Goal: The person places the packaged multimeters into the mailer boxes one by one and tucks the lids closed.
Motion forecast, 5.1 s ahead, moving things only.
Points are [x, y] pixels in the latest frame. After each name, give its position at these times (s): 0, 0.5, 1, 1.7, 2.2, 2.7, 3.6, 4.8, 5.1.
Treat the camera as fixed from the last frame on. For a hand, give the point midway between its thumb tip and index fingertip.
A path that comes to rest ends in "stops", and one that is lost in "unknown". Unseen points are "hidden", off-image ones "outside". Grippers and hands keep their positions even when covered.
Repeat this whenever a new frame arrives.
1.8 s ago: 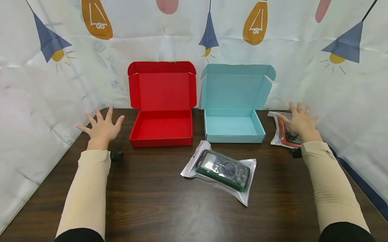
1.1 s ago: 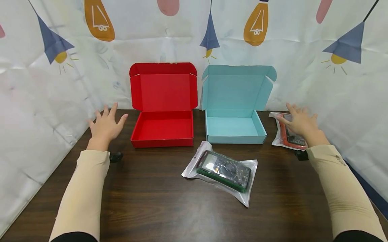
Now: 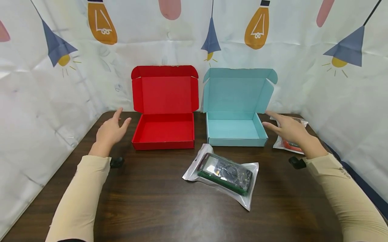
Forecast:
bagged green multimeter: [224, 175] [224, 175] [224, 175] [224, 175] [224, 175] [224, 175] [223, 174] [220, 167] [220, 160]
left hand: [117, 112] [123, 117] [129, 124] [133, 128] [134, 131] stops
right hand: [260, 118] [249, 124] [236, 133] [220, 154] [211, 165] [207, 172] [207, 176] [206, 171] [206, 164]

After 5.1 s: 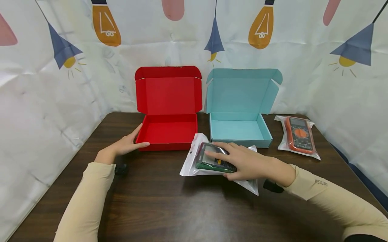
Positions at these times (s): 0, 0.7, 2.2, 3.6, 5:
bagged green multimeter: [223, 161] [218, 144] [200, 131] [180, 127] [173, 124]
right hand: [209, 166] [204, 147] [188, 134] [167, 131] [159, 129]

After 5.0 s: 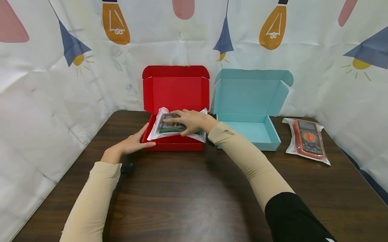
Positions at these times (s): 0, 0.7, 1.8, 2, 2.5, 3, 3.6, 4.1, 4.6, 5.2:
bagged green multimeter: [180, 124] [175, 126] [177, 132] stops
left hand: [145, 132] [145, 133] [144, 133] [144, 133] [144, 133] [144, 133] [144, 133] [143, 128] [142, 123] [141, 100]
right hand: [166, 129] [161, 133] [163, 138] [164, 138] [163, 138] [164, 138] [169, 138] [173, 128] [182, 112] [190, 103]

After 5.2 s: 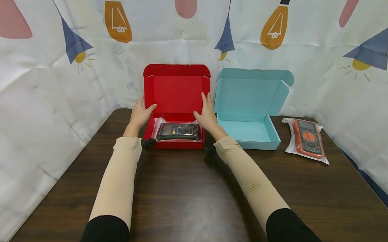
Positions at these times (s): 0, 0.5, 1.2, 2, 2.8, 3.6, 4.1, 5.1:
red mailer box: [176, 117] [176, 117] [175, 118] [174, 120] [173, 122] [173, 124] [173, 126] [174, 127]
right hand: [191, 102] [191, 100] [194, 103] [194, 110] [193, 117] [195, 121] [195, 124] [198, 114]

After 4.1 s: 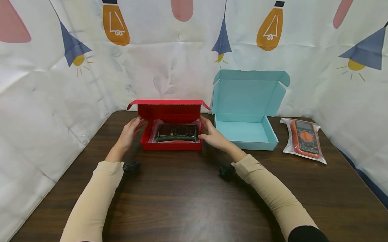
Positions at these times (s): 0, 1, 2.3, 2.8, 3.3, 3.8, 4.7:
left hand: [133, 118] [131, 115] [133, 118] [129, 118] [139, 114] [142, 119] [143, 125]
right hand: [193, 125] [195, 115] [194, 118] [194, 117] [189, 118] [188, 123] [188, 130]

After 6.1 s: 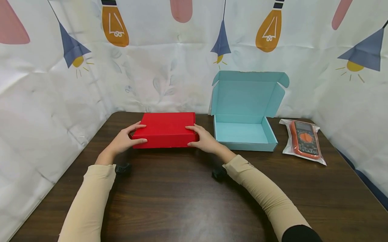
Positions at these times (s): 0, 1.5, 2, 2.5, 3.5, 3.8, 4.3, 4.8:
right hand: [181, 136] [181, 139] [177, 140] [174, 141] [172, 137] [174, 143] [188, 138] [189, 141]

